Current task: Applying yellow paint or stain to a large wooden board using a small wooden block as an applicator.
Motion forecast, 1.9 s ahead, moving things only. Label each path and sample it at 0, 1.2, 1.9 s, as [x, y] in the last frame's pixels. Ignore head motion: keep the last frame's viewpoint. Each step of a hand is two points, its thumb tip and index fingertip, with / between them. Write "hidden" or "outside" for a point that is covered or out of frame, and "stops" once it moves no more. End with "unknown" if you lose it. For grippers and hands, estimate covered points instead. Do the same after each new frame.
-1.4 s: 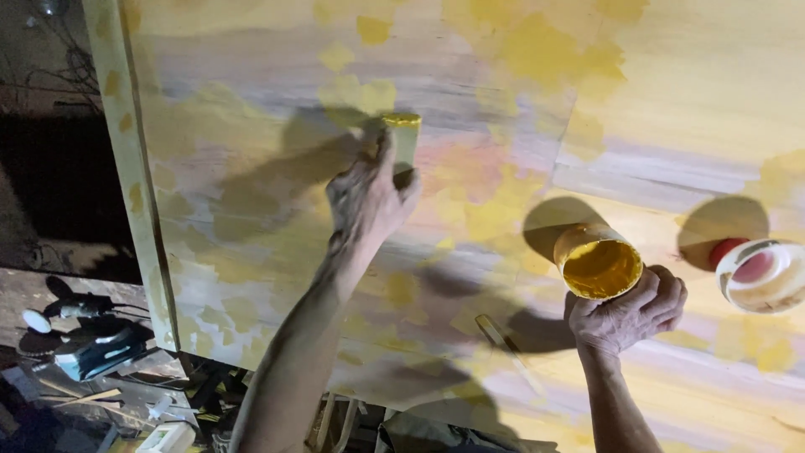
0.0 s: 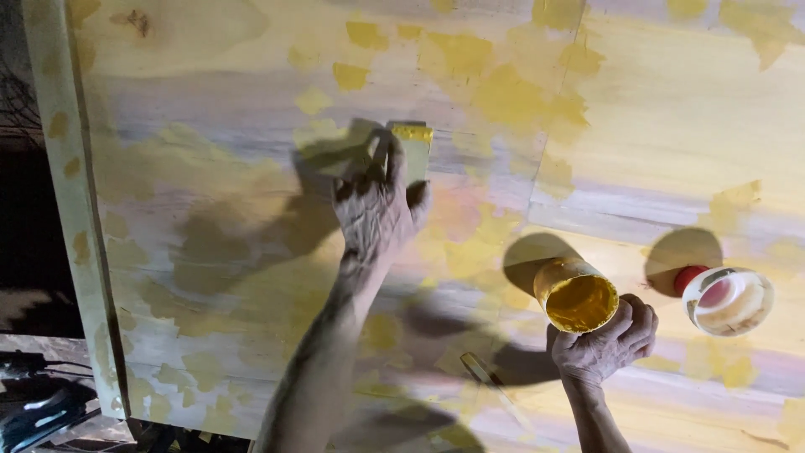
small flat pale applicator with yellow tip: [411, 154] [447, 143] [431, 245]
left hand: [422, 179]/[390, 132] [457, 157]/[429, 116] [441, 271]/[429, 225]

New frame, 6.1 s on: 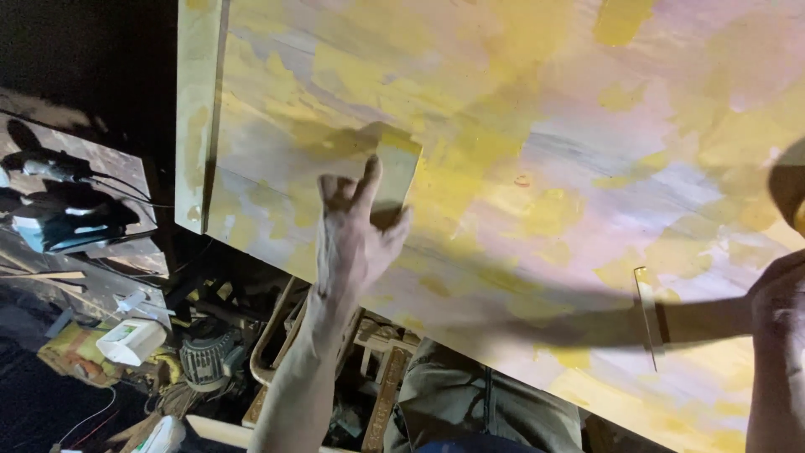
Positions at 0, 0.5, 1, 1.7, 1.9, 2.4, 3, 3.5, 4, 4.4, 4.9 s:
small flat pale applicator with yellow tip: [394, 174] [395, 210] [397, 156] [422, 168] [436, 131] [400, 167] [427, 118] [423, 128] [443, 148] [438, 168] [454, 154]
left hand: [411, 216]/[375, 155] [408, 228]/[379, 195] [418, 184]/[381, 142] [439, 196]/[409, 149] [449, 163]/[425, 113] [416, 188]/[388, 144] [441, 151]/[408, 101] [435, 156]/[414, 104] [456, 167]/[425, 112] [443, 192]/[428, 146] [485, 185]/[479, 137]
right hand: [799, 265]/outside [799, 251]/[771, 264] outside/[797, 279] outside outside outside outside outside outside outside outside

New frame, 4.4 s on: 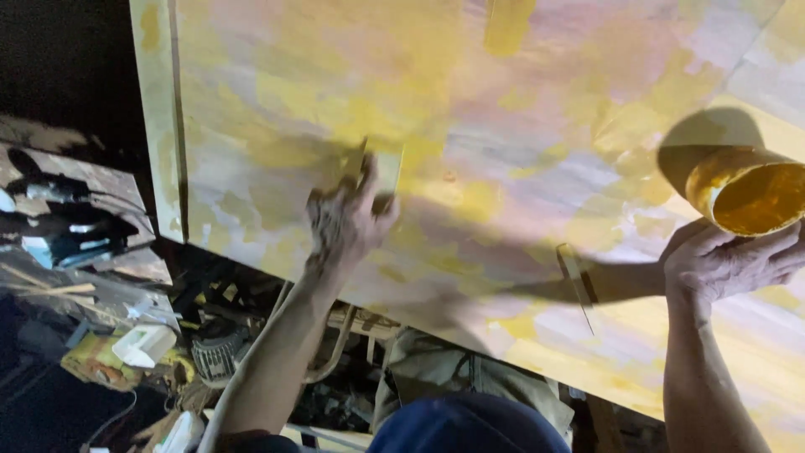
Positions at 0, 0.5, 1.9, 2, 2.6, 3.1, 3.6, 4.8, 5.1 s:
small flat pale applicator with yellow tip: [385, 170] [396, 157] [764, 177] [753, 191] [770, 199] [576, 245] [424, 115] [424, 85] [355, 124]
left hand: [392, 191]/[373, 151] [428, 183]/[415, 142] [767, 196]/[728, 189] [743, 211]/[717, 192] [764, 201]/[709, 215] [541, 229]/[567, 244] [414, 155]/[411, 133] [415, 119]/[398, 78] [362, 154]/[336, 130]
right hand: [738, 221]/outside [750, 226]/[804, 220] [713, 209]/outside [709, 208]/[801, 189] [718, 208]/outside [743, 202]/outside [722, 208]/[779, 195] [720, 203]/[772, 194] [718, 206]/[782, 193]

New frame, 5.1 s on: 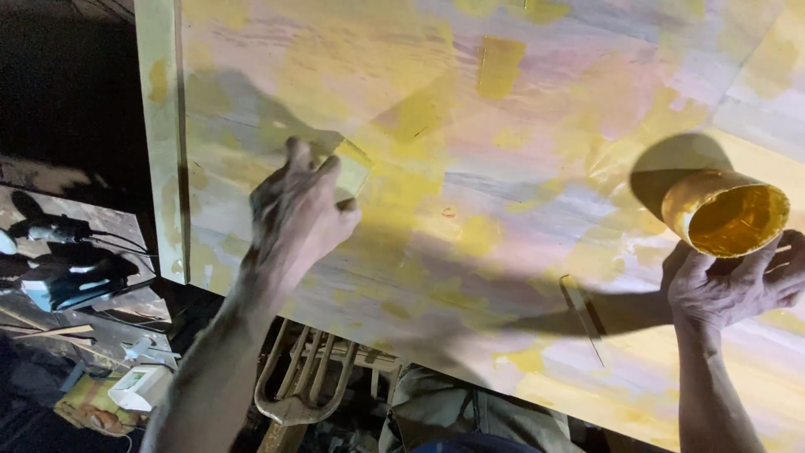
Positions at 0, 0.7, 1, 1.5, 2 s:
small flat pale applicator with yellow tip: [348, 172] [377, 161] [360, 202] [333, 265] [380, 306]
left hand: [357, 200]/[331, 179] [379, 185]/[360, 173] [417, 156]/[417, 135] [332, 280]/[319, 264] [393, 322]/[371, 294]
right hand: [708, 233]/[768, 218] [711, 235]/[760, 229] [728, 238]/[710, 248] [724, 243]/[725, 223] [729, 241]/[741, 239]

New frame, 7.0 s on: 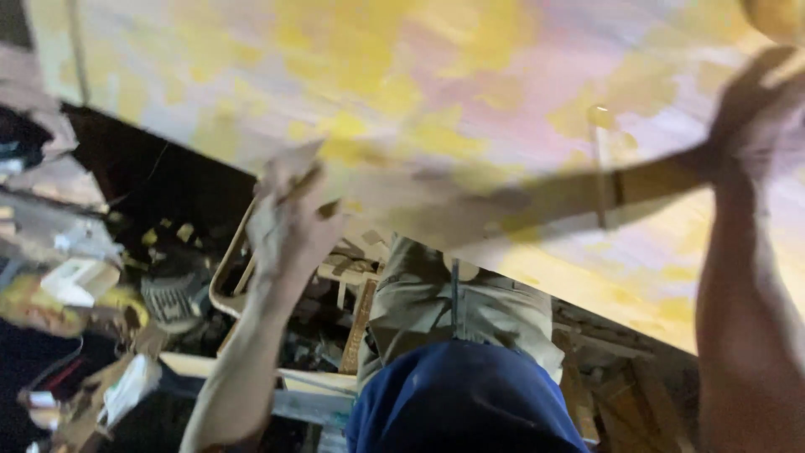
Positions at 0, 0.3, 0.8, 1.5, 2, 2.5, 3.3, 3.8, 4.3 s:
small flat pale applicator with yellow tip: [330, 180] [361, 139] [494, 201] [484, 225] [486, 253] [478, 277] [495, 283] [554, 290] [774, 351]
left hand: [349, 198]/[327, 174] [378, 162]/[351, 123] [505, 227]/[486, 188] [490, 253]/[478, 224] [485, 275]/[487, 250] [445, 278]/[462, 273] [492, 298]/[516, 284] [540, 299]/[563, 281] [773, 361]/[785, 328]
right hand: [780, 52]/[790, 70] outside [735, 315]/[713, 330] [713, 286]/[701, 298] [687, 277]/[690, 296] [706, 285]/[701, 303] [715, 296]/[712, 307] [700, 383]/[690, 386] outside/[804, 374]

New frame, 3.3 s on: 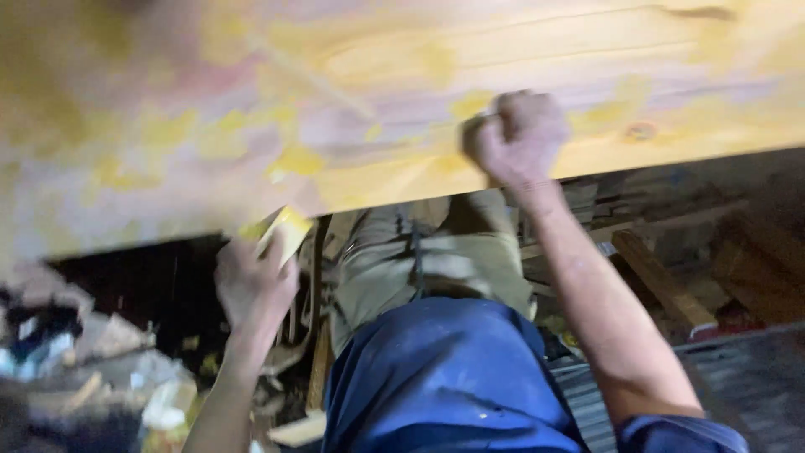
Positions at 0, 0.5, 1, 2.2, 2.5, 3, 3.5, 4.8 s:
small flat pale applicator with yellow tip: [286, 235] [368, 209] [602, 133] [702, 64] [698, 58] [680, 55] [693, 64] [799, 46]
left hand: [305, 249]/[302, 226] [364, 224]/[363, 197] [599, 145]/[597, 103] [685, 98]/[714, 24] [680, 91]/[713, 23] [663, 88]/[697, 21] [686, 87]/[701, 38] [777, 75]/outside
right hand: [491, 121]/[499, 133] [620, 208]/[612, 217] outside/[790, 124] [780, 152]/[769, 153] [770, 164]/[754, 164] outside/[768, 165] [799, 153]/[767, 164] outside

